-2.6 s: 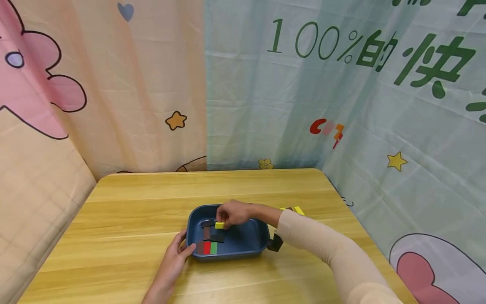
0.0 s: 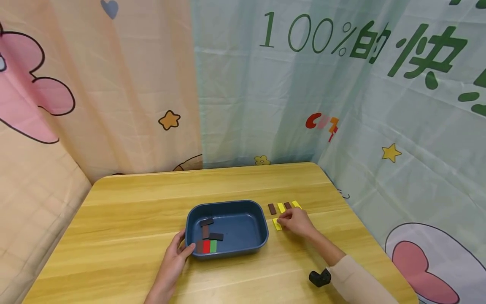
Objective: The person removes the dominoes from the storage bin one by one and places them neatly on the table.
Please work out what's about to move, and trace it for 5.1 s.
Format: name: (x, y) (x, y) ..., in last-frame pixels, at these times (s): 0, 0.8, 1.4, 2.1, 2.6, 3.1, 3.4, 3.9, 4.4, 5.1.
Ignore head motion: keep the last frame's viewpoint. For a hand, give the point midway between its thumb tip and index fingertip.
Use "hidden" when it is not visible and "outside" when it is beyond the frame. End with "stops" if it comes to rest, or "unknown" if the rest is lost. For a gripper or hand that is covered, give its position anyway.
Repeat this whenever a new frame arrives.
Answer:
black domino: (216, 236) (216, 236) (216, 236) (216, 236) (216, 237) (213, 236) (213, 232) (217, 217) (220, 211) (235, 205)
right hand: (277, 221) (257, 205) (234, 209) (211, 219) (210, 233) (211, 237) (211, 234) (216, 220) (217, 214) (232, 207)

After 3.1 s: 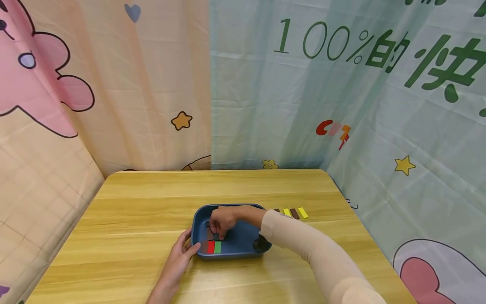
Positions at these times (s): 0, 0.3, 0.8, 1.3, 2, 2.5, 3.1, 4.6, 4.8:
black domino: (218, 237) (218, 233) (223, 219) (226, 213) (241, 208) (261, 206) (280, 214) (294, 230) (294, 231)
right hand: (216, 238) (217, 235) (222, 222) (223, 216) (239, 210) (260, 208) (280, 215) (293, 229) (292, 225)

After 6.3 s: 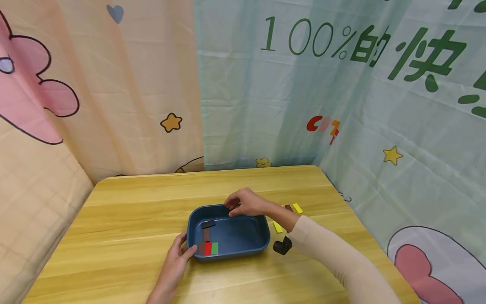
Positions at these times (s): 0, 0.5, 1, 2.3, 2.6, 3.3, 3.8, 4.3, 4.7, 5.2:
black domino: (208, 224) (208, 224) (205, 225) (206, 225) (206, 225) (223, 209) (239, 207) (259, 204) (280, 209) (296, 222)
right hand: (224, 212) (208, 216) (202, 224) (205, 227) (206, 226) (221, 213) (237, 210) (259, 205) (280, 210) (296, 223)

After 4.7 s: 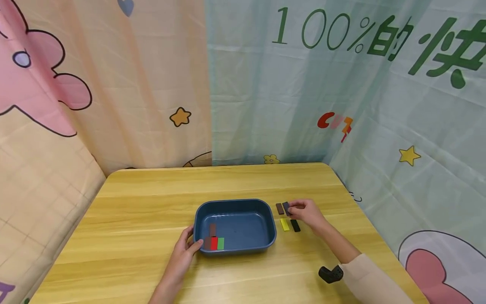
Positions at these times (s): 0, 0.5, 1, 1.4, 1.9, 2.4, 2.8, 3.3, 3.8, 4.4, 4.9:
black domino: (287, 208) (303, 221) (304, 225) stops
right hand: (287, 209) (304, 222) (306, 229) (305, 228) (302, 220) (282, 213) (266, 208) (245, 208) (220, 215) (217, 240) (218, 235)

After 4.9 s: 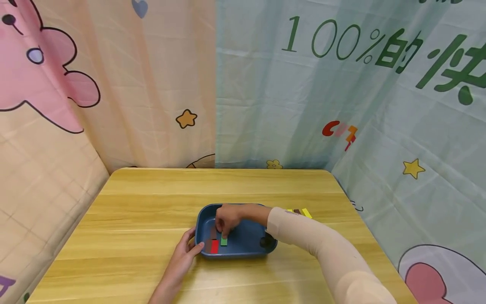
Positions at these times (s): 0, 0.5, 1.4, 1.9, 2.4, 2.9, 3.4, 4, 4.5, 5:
green domino: (224, 241) (225, 241) (233, 225) (259, 210) (281, 214) (302, 219) (314, 229) (315, 232) stops
right hand: (220, 238) (224, 241) (233, 228) (257, 215) (281, 217) (302, 222) (314, 232) (316, 236) (314, 226) (299, 220)

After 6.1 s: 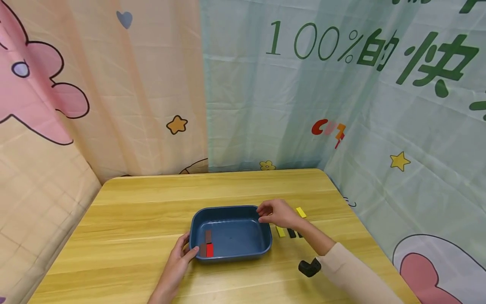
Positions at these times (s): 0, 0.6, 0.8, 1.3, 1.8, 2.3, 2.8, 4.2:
brown domino: (208, 236) (208, 236) (208, 236) (208, 236) (207, 237) (206, 236) (215, 223) (268, 212)
right hand: (256, 217) (233, 221) (225, 220) (208, 229) (206, 242) (204, 240) (213, 226) (268, 213)

